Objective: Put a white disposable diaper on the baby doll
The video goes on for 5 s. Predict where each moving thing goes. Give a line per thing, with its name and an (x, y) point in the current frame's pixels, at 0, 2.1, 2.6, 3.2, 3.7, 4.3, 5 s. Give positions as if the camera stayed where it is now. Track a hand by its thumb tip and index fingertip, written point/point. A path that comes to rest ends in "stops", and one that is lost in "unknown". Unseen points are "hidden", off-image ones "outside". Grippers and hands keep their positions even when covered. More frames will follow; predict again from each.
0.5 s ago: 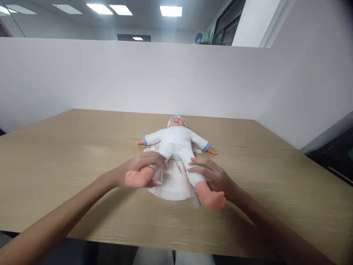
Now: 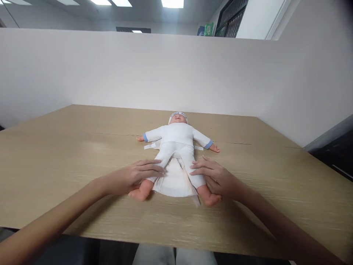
white disposable diaper: (175, 178) (178, 150) (179, 151) (177, 151) (176, 158) stops
left hand: (143, 184)/(166, 177) (166, 133)/(167, 140) (172, 136)/(173, 140) (170, 130)/(169, 130) (201, 153)/(196, 146) (200, 154)/(196, 146) (198, 154)/(198, 140)
right hand: (204, 176)/(191, 176) (188, 136)/(186, 139) unknown

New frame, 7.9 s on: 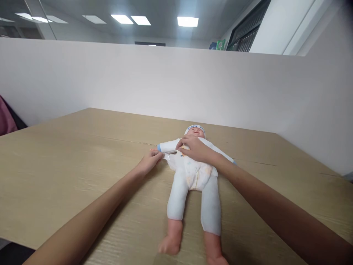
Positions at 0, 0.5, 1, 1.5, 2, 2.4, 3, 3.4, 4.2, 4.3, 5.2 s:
right hand: (181, 148)/(177, 149) (180, 161)/(180, 168) (191, 143)/(196, 152) (190, 147)/(197, 156) (203, 153)/(199, 152) (209, 210)/(209, 212) (202, 195)/(201, 193) (202, 198)/(199, 191) (205, 191)/(211, 181) (205, 191)/(212, 181) (206, 187)/(209, 187)

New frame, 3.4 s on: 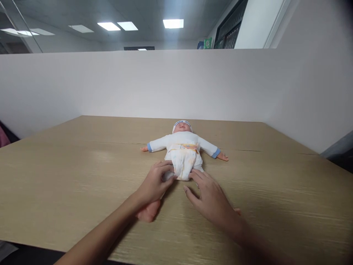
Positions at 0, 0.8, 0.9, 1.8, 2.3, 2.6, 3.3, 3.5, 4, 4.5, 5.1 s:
left hand: (177, 176)/(179, 177) (179, 173)/(171, 176) (180, 173)/(171, 176) (180, 173)/(174, 170) (179, 169)/(177, 166) (180, 169)/(179, 165) (181, 172)/(179, 173) (177, 164)/(180, 168) (172, 164)/(165, 163) (196, 153)/(195, 147) (200, 158)/(198, 150)
right hand: (188, 186)/(185, 180) (190, 180)/(195, 170) (190, 180)/(196, 170) (191, 176)/(194, 176) (191, 174)/(192, 174) (190, 175)/(191, 176) (188, 175)/(188, 175) (190, 172)/(189, 172) (197, 181)/(196, 173) (195, 147)/(201, 156) (203, 145)/(209, 153)

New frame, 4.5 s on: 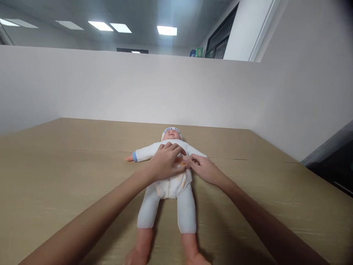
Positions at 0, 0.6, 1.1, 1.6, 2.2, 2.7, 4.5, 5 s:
baby doll in white outfit: (170, 165) (170, 165) (170, 165) (170, 165) (170, 165) (170, 165) outside outside
white disposable diaper: (171, 182) (174, 184) (173, 185) (173, 186) (171, 184) outside stops
left hand: (185, 168)/(184, 160) (189, 173)/(188, 163) (189, 172)/(187, 162) (188, 173)/(184, 163) (186, 174)/(185, 153) (165, 154)/(168, 149) unknown
right hand: (184, 160)/(191, 170) (193, 157)/(199, 166) (192, 158)/(199, 168) (183, 159)/(189, 166) (185, 166)/(182, 165) (188, 184)/(180, 167) outside outside

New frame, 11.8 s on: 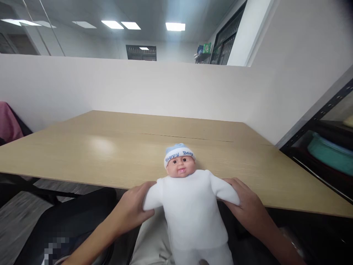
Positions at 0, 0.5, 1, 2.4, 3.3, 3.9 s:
baby doll in white outfit: (192, 221) (188, 197) (184, 172) (179, 143) stops
left hand: (148, 209)/(156, 187) (157, 181)/(161, 168) (159, 162)/(160, 154) (157, 138)/(156, 133) (157, 138)/(156, 133) (151, 134)/(150, 134)
right hand: (224, 194)/(218, 187) (215, 180)/(215, 174) (207, 164)/(206, 160) (200, 143)/(201, 138) (199, 143)/(200, 141) (204, 141)/(204, 139)

